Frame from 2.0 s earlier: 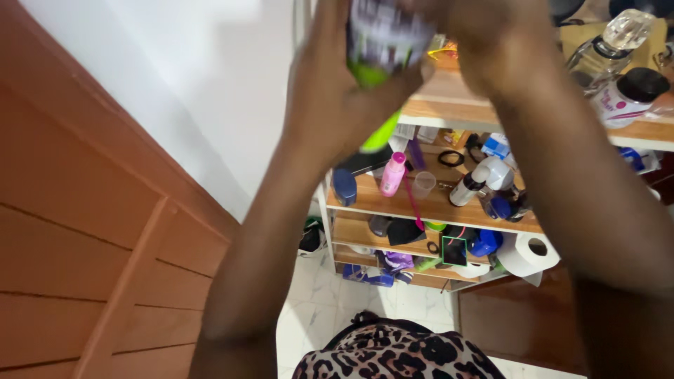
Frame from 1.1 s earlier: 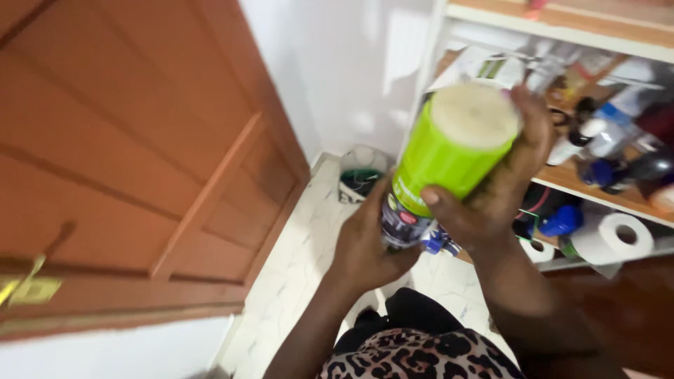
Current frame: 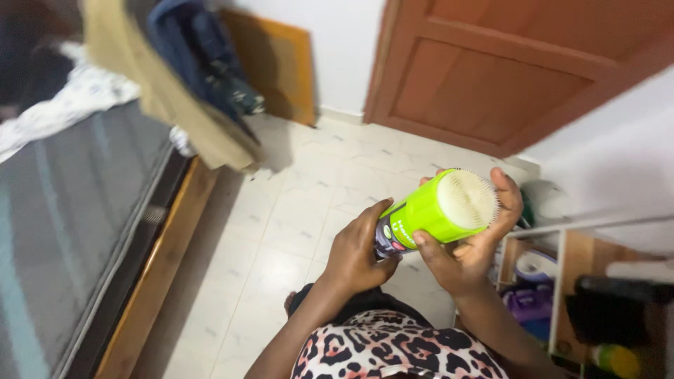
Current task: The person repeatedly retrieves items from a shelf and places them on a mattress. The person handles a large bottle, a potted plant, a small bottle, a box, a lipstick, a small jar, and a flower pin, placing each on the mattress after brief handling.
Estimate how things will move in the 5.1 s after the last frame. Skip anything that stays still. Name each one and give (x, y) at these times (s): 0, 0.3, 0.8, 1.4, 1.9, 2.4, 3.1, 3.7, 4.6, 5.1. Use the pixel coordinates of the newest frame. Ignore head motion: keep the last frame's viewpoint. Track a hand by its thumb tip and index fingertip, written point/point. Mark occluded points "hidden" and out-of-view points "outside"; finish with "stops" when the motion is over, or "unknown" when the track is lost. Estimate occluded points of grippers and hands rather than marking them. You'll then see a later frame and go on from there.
green spray can with brush cap: (424, 218) (314, 253) (90, 329) outside outside outside outside outside outside outside
left hand: (394, 256)/(388, 201) (322, 291)/(300, 233) (165, 350)/(105, 314) (78, 320)/(3, 303) (60, 243)/outside (15, 227)/outside (2, 209)/(2, 190) (0, 175)/outside outside outside
right hand: (420, 232)/(501, 178) (313, 287)/(317, 192) (62, 364)/(66, 273) outside outside outside outside outside outside outside

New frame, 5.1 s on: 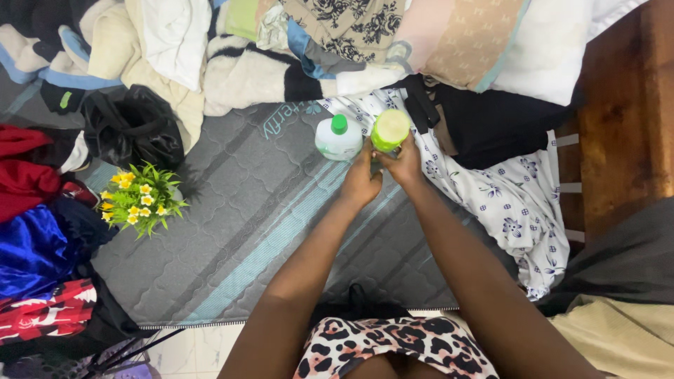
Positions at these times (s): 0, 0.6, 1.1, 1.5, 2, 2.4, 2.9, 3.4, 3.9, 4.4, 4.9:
left hand: (377, 173)/(367, 136) (378, 182)/(360, 141) (375, 219)/(356, 180) (370, 284)/(353, 224) (349, 325)/(351, 262) (374, 375)/(387, 311) outside outside outside outside outside
right hand: (373, 152)/(396, 122) (375, 165)/(403, 135) (373, 214)/(394, 175) (372, 261)/(391, 221) (366, 313)/(399, 278) (382, 358)/(425, 330) outside outside outside outside outside

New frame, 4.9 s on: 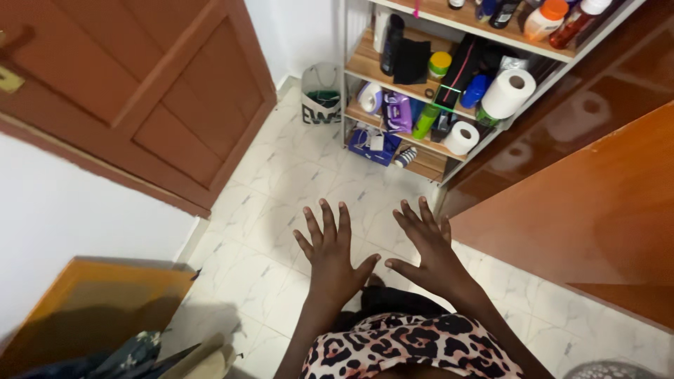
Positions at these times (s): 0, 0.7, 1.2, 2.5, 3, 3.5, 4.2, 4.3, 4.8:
left hand: (379, 257)/(340, 204) (401, 190)/(369, 139) (363, 106)/(338, 53) outside outside outside outside outside outside
right hand: (386, 265)/(396, 213) (400, 197)/(405, 154) (361, 103)/(371, 70) outside outside unknown

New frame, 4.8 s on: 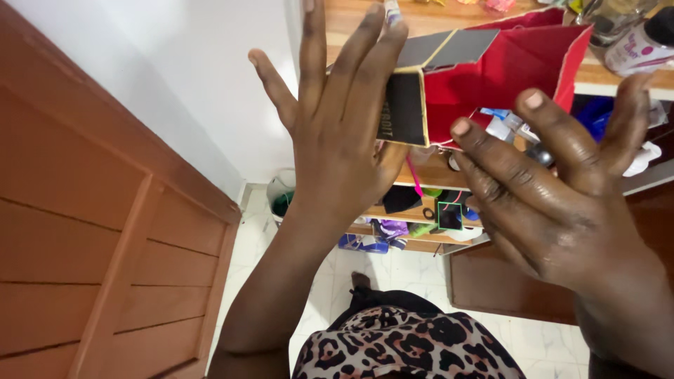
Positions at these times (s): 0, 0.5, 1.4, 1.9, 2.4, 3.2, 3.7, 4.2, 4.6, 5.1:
black perfume box with red lining: (442, 89) (416, 189) (478, 343) outside outside outside outside outside outside outside
left hand: (405, 124)/(395, 28) (397, 189)/(387, 149) (418, 298)/(419, 280) outside outside outside outside outside outside outside
right hand: (473, 185)/(458, 164) (451, 301)/(450, 269) (488, 374)/(549, 311) outside outside outside outside outside outside outside

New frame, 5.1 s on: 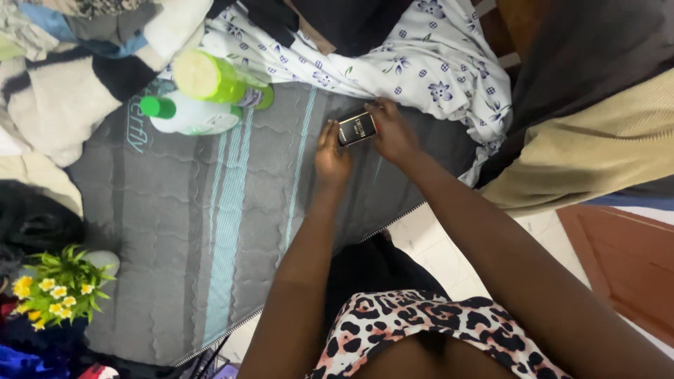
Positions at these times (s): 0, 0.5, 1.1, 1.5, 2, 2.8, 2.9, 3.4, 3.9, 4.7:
left hand: (344, 146)/(335, 120) (343, 150)/(331, 117) (381, 192)/(375, 158) (421, 260)/(426, 205) (469, 332)/(492, 283) outside outside outside outside outside
right hand: (377, 132)/(366, 105) (379, 147)/(380, 111) (407, 201)/(418, 170) (440, 256)/(468, 219) (471, 330)/(525, 300) outside outside outside outside outside

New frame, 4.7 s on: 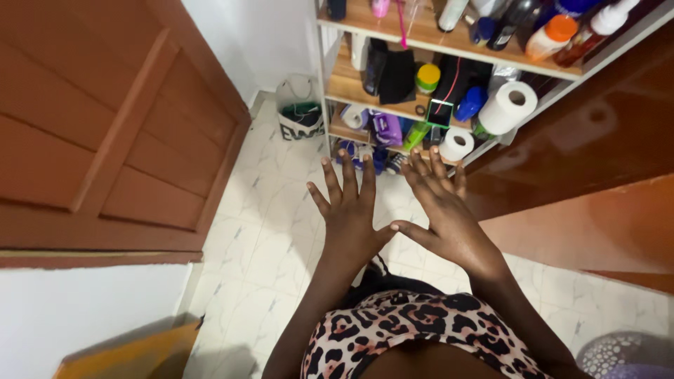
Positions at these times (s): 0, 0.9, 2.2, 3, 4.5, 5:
left hand: (400, 226)/(366, 158) (370, 104)/(343, 34) outside outside outside outside
right hand: (390, 227)/(405, 161) (356, 104)/(371, 47) outside outside outside outside

